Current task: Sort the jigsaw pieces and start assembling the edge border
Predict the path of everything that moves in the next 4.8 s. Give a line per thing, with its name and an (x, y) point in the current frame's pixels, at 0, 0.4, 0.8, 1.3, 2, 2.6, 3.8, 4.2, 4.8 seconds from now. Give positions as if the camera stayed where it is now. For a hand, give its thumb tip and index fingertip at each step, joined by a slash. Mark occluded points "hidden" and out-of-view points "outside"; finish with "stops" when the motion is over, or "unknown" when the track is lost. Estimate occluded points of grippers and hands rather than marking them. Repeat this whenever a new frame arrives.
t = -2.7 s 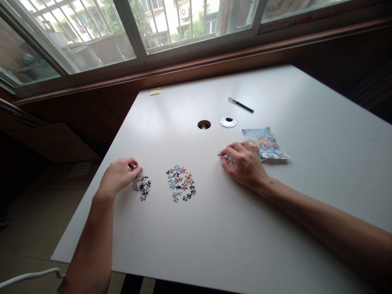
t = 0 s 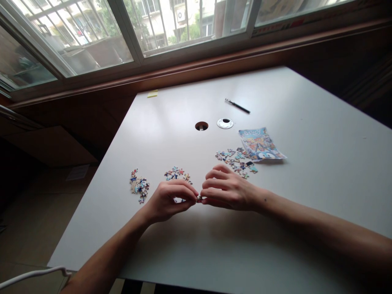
dark multicolored jigsaw piece: (199, 198) (199, 199) (205, 174) (216, 164) (219, 170) hidden hidden hidden hidden
reddish-pink jigsaw piece: hidden hidden hidden hidden hidden hidden hidden (168, 173) (176, 181)
left hand: (194, 203)/(199, 204) (196, 204)/(198, 207) (184, 188)/(185, 187) (178, 182)/(178, 182) (175, 181)/(176, 180) (136, 166)/(138, 165) (143, 170)/(145, 169) (165, 178)/(166, 177) (172, 188)/(172, 181)
right hand: (205, 201)/(204, 196) (205, 200)/(204, 198) (212, 175)/(210, 175) (223, 160)/(224, 163) (224, 164)/(225, 165) (225, 161)/(221, 162) (223, 162)/(218, 164) stops

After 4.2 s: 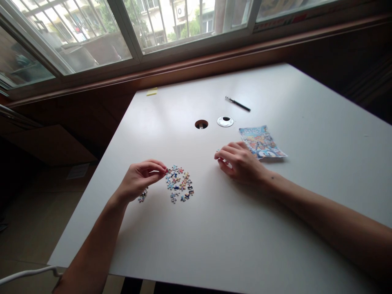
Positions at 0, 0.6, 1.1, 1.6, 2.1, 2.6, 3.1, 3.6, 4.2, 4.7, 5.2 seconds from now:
reddish-pink jigsaw piece: (168, 171) (175, 179) (157, 165) stops
light blue jigsaw piece: hidden hidden hidden hidden hidden hidden hidden hidden hidden (145, 170) (144, 162)
left hand: (164, 176)/(165, 174) (172, 185)/(172, 178) (156, 167)/(159, 168) (154, 180)/(152, 175) (149, 180)/(153, 181) (138, 180)/(146, 177) (140, 178)/(146, 176) (140, 181)/(147, 177) (144, 175)/(147, 174) (146, 169)/(147, 169) (147, 163)/(146, 160)

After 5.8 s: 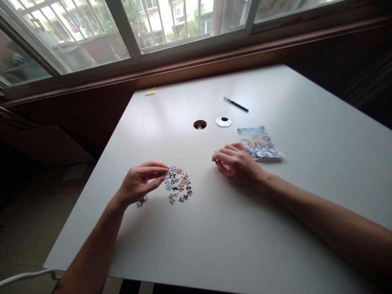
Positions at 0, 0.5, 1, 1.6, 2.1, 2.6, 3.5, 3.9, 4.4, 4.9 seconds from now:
reddish-pink jigsaw piece: (155, 167) (155, 167) (155, 167) (155, 167) (157, 168) (157, 168) (163, 169) stops
light blue jigsaw piece: (168, 171) (163, 177) (163, 173) (165, 184) stops
left hand: (163, 180)/(169, 173) (165, 185)/(161, 174) (162, 178)/(162, 175) (163, 186)/(165, 186) (155, 169)/(157, 168) (157, 171)/(157, 171) (160, 169)/(162, 168) (139, 169)/(141, 167) (142, 174)/(140, 175) (148, 168)/(148, 165)

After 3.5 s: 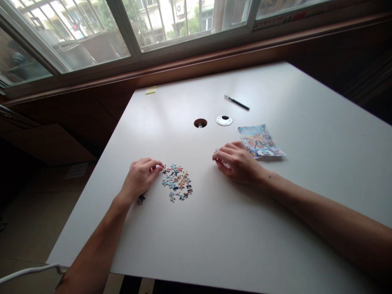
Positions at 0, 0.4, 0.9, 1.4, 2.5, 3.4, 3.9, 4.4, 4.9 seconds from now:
blue and brown patterned jigsaw piece: hidden hidden hidden (149, 162) (163, 167) (159, 169) stops
left hand: (161, 167)/(162, 167) (139, 167)/(141, 166) (143, 172)/(140, 173) (148, 166)/(148, 163) (160, 171)/(159, 166) (158, 173)/(158, 171) (157, 170)/(157, 170) (140, 177)/(143, 177) (142, 182)/(145, 181)

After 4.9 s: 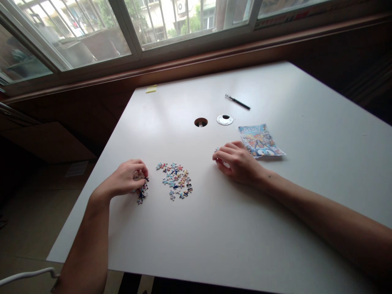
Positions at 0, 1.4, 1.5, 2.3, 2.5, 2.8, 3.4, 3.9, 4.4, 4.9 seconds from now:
blue and white jigsaw piece: (146, 178) (159, 179) (159, 179) (159, 179) (159, 179) (159, 179) hidden hidden hidden hidden
yellowish jigsaw piece: hidden hidden hidden (154, 166) (151, 164) (153, 173) (160, 171) stops
left hand: (143, 180)/(145, 180) (137, 169)/(139, 168) (138, 174)/(140, 173) (153, 171)/(151, 169) (151, 168)/(150, 165) (152, 173)/(154, 173) (158, 170)/(155, 172) (137, 176)/(139, 175) (150, 170)/(152, 169) (156, 170)/(161, 167)

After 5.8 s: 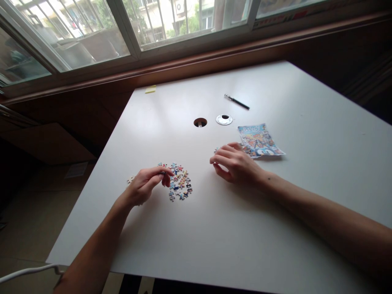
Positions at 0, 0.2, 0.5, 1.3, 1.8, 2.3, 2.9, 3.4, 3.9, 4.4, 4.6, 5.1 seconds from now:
dark blue jigsaw piece: (163, 173) (170, 174) (179, 184) (200, 199) (202, 193) (215, 159) stops
tan patterned jigsaw piece: hidden hidden hidden hidden hidden hidden hidden hidden (146, 171) (154, 169) (154, 169) (154, 173)
left hand: (162, 175)/(172, 177) (167, 177)/(171, 173) (178, 188)/(178, 183) (197, 204)/(195, 203) (193, 201)/(197, 197) (163, 173)/(163, 175) (136, 165)/(141, 166) (131, 181)/(136, 177) (146, 173)/(149, 171) (151, 171)/(151, 168) (152, 170)/(151, 166) (157, 173)/(154, 171)
right hand: (218, 164)/(214, 166) (214, 174)/(210, 174) (209, 186)/(203, 186) (205, 202)/(205, 196) (208, 195)/(204, 190) (220, 160)/(217, 159) (221, 160)/(218, 158) (223, 157)/(219, 159) stops

